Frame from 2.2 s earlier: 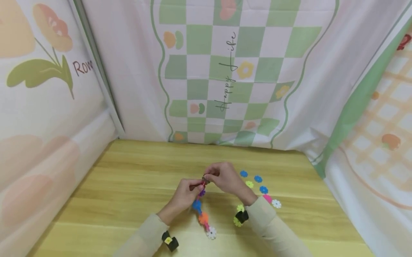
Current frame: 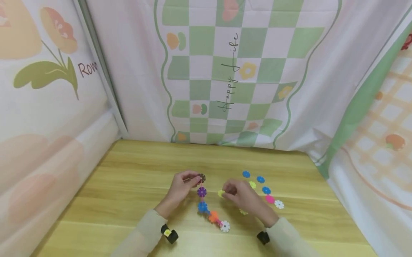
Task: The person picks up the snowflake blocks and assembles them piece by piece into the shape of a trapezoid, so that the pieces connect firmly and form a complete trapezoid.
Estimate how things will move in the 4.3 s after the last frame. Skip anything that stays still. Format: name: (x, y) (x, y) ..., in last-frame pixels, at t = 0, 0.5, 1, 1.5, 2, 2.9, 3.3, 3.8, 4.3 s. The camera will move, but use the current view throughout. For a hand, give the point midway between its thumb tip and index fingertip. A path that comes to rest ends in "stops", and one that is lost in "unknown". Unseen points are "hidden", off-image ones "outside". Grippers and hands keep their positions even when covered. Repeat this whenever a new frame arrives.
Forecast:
multicolored snowflake block chain: (203, 206) (202, 205) (203, 204) (203, 206) (204, 207) (208, 196) stops
yellow snowflake block: (221, 193) (208, 180) (207, 182) (206, 183) (204, 183) (204, 177) (205, 179) stops
yellow snowflake block: (244, 212) hidden hidden hidden hidden (244, 210) (243, 208) (229, 188) (213, 180)
right hand: (231, 194) (218, 184) (217, 184) (215, 184) (213, 185) (252, 210) (251, 209) (238, 189) (223, 182)

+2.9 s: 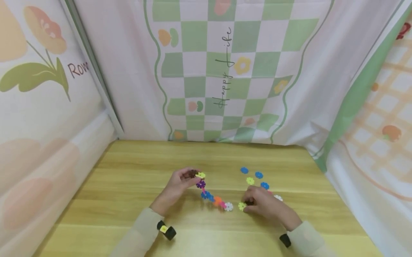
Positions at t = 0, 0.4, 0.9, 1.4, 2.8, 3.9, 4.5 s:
multicolored snowflake block chain: (206, 194) (206, 195) (206, 195) (207, 196) (209, 202) (207, 200) (206, 194)
yellow snowflake block: (201, 175) (202, 177) (202, 178) (202, 178) (200, 185) hidden hidden
yellow snowflake block: (242, 206) (241, 205) (226, 186) (210, 178) (206, 183) (204, 182) (199, 178)
left hand: (209, 176) (210, 178) (210, 179) (211, 179) (213, 185) (209, 183) (206, 179)
right hand: (251, 207) (250, 206) (236, 186) (221, 179) (218, 185) (217, 203) (215, 197)

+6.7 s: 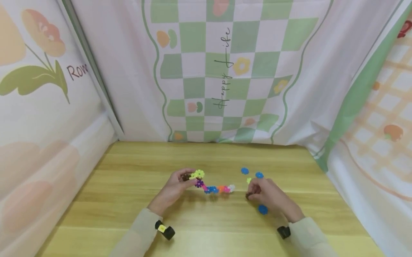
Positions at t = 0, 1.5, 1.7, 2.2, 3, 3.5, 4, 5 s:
multicolored snowflake block chain: (205, 188) (206, 194) (205, 194) (206, 195) (206, 196) (205, 201) stops
yellow snowflake block: (200, 174) (202, 179) (203, 180) (204, 182) (203, 182) (200, 185) stops
brown snowflake block: (249, 196) (211, 178) (211, 179) (210, 180) (209, 181) (207, 185) stops
red snowflake block: (254, 194) (254, 194) (254, 194) (254, 194) (254, 194) (254, 194) (253, 193) (235, 180)
left hand: (206, 177) (209, 181) (209, 182) (210, 185) (211, 182) (217, 185) stops
right hand: (256, 195) (223, 182) (222, 182) (222, 184) (221, 185) (219, 187) (261, 193) (244, 181)

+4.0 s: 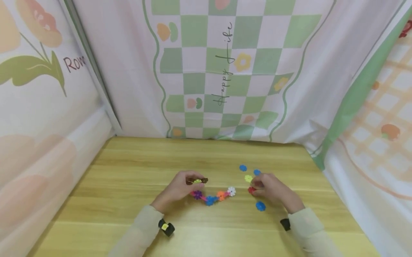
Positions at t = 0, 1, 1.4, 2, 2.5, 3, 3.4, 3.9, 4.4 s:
red snowflake block: (252, 190) (234, 177) (214, 174) (209, 178) (209, 178) (208, 178) (210, 179) stops
yellow snowflake block: (248, 178) (248, 178) (248, 178) (248, 178) (249, 178) (250, 178) (251, 178) (225, 173) (218, 179)
right hand: (259, 190) (242, 178) (222, 175) (217, 178) (238, 171) (259, 180) (257, 179) (233, 171) (227, 176)

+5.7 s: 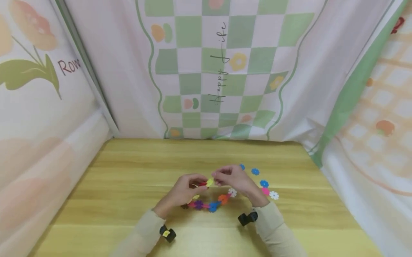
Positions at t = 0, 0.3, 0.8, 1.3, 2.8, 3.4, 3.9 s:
blue snowflake block: (257, 204) (257, 204) (259, 206) (234, 183) (209, 179) stops
right hand: (223, 174) (255, 183) (265, 207) (243, 184) (217, 177) (218, 175) (249, 164)

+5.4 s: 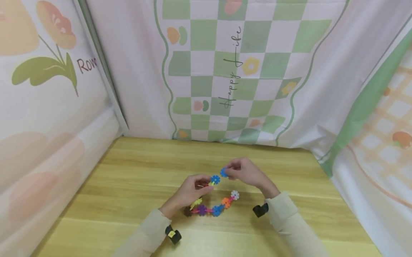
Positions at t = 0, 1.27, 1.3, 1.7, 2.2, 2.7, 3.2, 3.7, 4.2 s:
multicolored snowflake block chain: (206, 210) (204, 209) (204, 209) (204, 209) (203, 212) (203, 213) (203, 215) stops
brown snowflake block: (188, 212) (186, 213) (186, 213) (186, 212) (187, 218) (188, 220) (188, 224) (188, 227) (188, 228)
yellow snowflake block: (192, 206) hidden hidden hidden (191, 210) (191, 213) (191, 216) stops
yellow snowflake block: (198, 202) hidden hidden hidden (196, 204) (194, 205) (194, 208) stops
yellow snowflake block: (211, 184) (211, 184) (211, 184) (212, 185) hidden hidden hidden (200, 189) (200, 190)
blue snowflake block: (215, 180) (215, 180) (215, 180) (215, 181) (212, 181) (209, 181) (204, 179) (204, 183) (205, 185)
blue snowflake block: (224, 173) (220, 177) (220, 177) (220, 177) (216, 175) (213, 176) (207, 175) stops
blue snowflake block: (263, 176) (263, 176) (263, 176) (263, 176) (263, 177) (261, 180) (231, 177) (212, 170) (210, 170)
left hand: (222, 184) (221, 185) (221, 185) (222, 186) (220, 186) (218, 182) (216, 178) stops
right hand: (232, 171) (228, 174) (228, 174) (229, 174) (269, 170) (271, 182) (242, 177) (222, 167) (219, 167)

